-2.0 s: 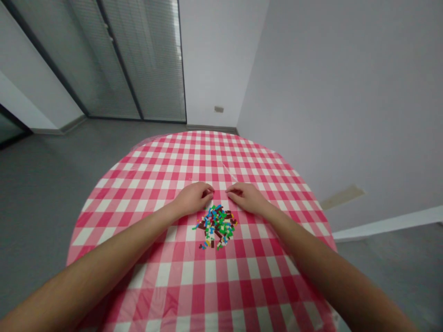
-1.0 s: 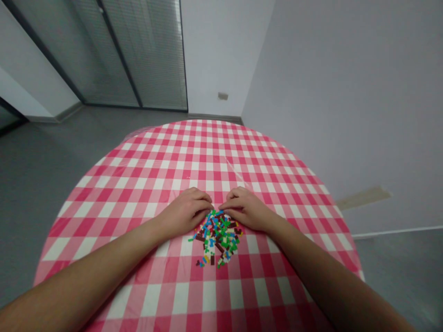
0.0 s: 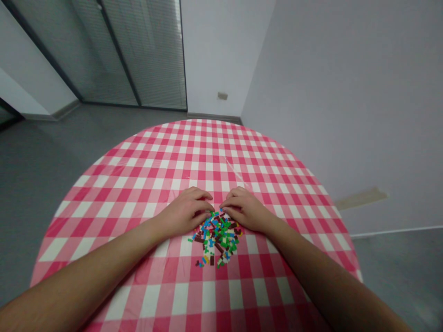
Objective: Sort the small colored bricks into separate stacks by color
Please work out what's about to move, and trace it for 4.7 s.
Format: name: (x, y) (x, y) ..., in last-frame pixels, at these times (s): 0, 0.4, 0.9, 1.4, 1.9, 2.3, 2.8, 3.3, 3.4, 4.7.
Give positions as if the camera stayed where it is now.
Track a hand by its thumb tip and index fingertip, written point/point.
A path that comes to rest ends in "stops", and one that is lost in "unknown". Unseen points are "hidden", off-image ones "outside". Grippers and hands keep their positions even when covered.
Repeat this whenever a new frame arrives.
small blue brick: (222, 212) (224, 205) (236, 184) (234, 180) (233, 176) (232, 175) stops
right hand: (222, 209)/(219, 211) (223, 207)/(221, 209) (238, 183)/(234, 183) (244, 185)/(232, 180) (242, 184)/(231, 175) (240, 182)/(230, 173) (240, 183)/(229, 173) (240, 182)/(229, 173) (241, 182)/(229, 173) (241, 182)/(230, 169)

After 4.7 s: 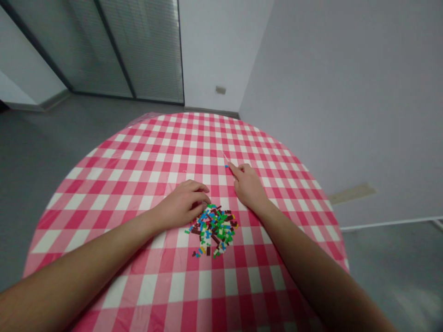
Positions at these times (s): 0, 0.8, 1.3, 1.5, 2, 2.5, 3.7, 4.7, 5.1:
thin dark brown brick: hidden hidden hidden (196, 223) (206, 203) (211, 199) (184, 170) (192, 171) (194, 168)
left hand: (204, 203)/(210, 206) (184, 225)/(188, 231) (192, 230)/(188, 236) (198, 226)/(191, 233) (206, 203)/(202, 208) (209, 199)/(210, 202) (181, 170)/(182, 171) (189, 180)/(191, 175) (192, 179)/(193, 168)
right hand: (238, 176)/(227, 163) (224, 195)/(219, 196) (224, 194)/(220, 195) (222, 202)/(219, 204) (221, 200)/(218, 202) (216, 202)/(215, 204) (221, 193)/(220, 197) stops

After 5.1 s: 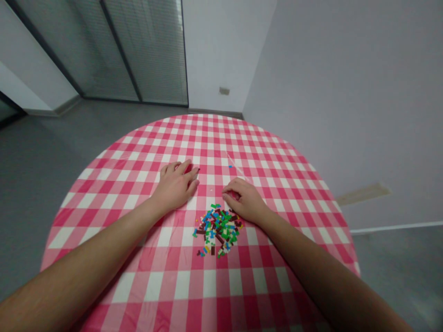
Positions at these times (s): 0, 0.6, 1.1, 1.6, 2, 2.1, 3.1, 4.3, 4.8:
small green brick: (215, 206) (215, 206) (215, 206) (215, 206) (215, 206) (215, 206) (215, 206) (220, 194) (234, 186)
left hand: (196, 179)/(197, 169) (197, 178)/(196, 167) (197, 178)/(195, 167) (197, 177)/(194, 166) (197, 176)/(195, 164) (197, 176)/(194, 164) (211, 204)/(214, 207) (215, 193)/(217, 192) (213, 193)/(214, 190)
right hand: (224, 194)/(224, 197) (224, 194)/(224, 197) (225, 194)/(223, 197) (225, 194)/(223, 198) (224, 194)/(223, 198) (225, 195)/(223, 198) (231, 200)/(227, 203) (221, 195)/(220, 194) (235, 186)/(233, 184)

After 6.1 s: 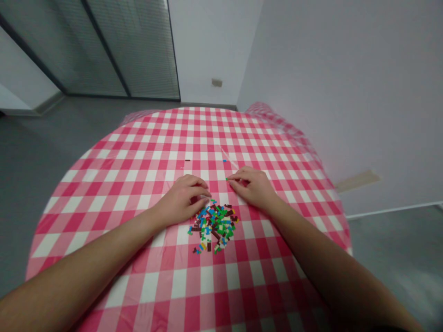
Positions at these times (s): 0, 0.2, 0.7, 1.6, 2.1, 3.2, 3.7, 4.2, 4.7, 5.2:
small green brick: hidden hidden (226, 215) (229, 179) stops
right hand: (230, 180)/(226, 182) (225, 203)/(223, 208) (230, 218)/(228, 219) (231, 182)/(226, 171) (231, 181)/(224, 171) (230, 182)/(224, 173) (224, 188)/(222, 189) (215, 203)/(215, 207) (217, 200)/(216, 204) (213, 205)/(214, 208)

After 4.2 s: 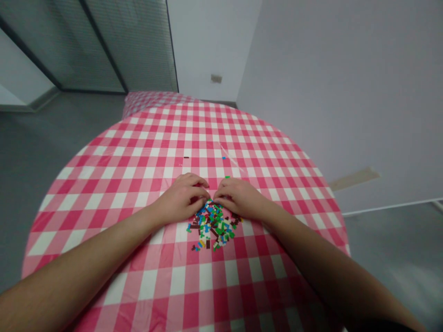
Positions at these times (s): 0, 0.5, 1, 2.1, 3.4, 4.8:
small blue brick: hidden (212, 201) (211, 201) (231, 168) (225, 159) (224, 158)
left hand: (204, 198)/(209, 201) (206, 200)/(209, 202) (200, 196)/(208, 200) (197, 192)/(205, 197) (197, 192)/(205, 197) (198, 205)/(210, 205)
right hand: (214, 200)/(214, 204) (215, 198)/(215, 202) (212, 203)/(213, 205) (235, 169)/(231, 169) (230, 169)/(224, 162) (231, 168)/(225, 161)

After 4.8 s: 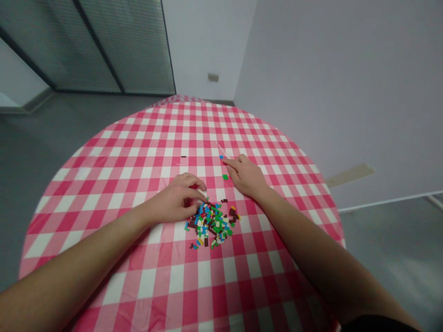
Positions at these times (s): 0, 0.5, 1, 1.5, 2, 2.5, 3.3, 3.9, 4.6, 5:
left hand: (196, 203)/(208, 204) (199, 208)/(202, 210) (200, 207)/(203, 210) (200, 207)/(199, 211) (198, 206)/(199, 210) (195, 233)/(194, 227) (195, 226)/(192, 225) (192, 222)/(190, 223) (193, 223)/(190, 222) (190, 219)/(191, 223)
right hand: (228, 166)/(223, 160) (229, 165)/(224, 158) (231, 164)/(225, 157) (232, 163)/(226, 155) (231, 166)/(225, 160) (225, 173)/(222, 174) (223, 175)/(221, 176) (217, 216)/(211, 219) (216, 213)/(211, 216) (216, 213)/(212, 215)

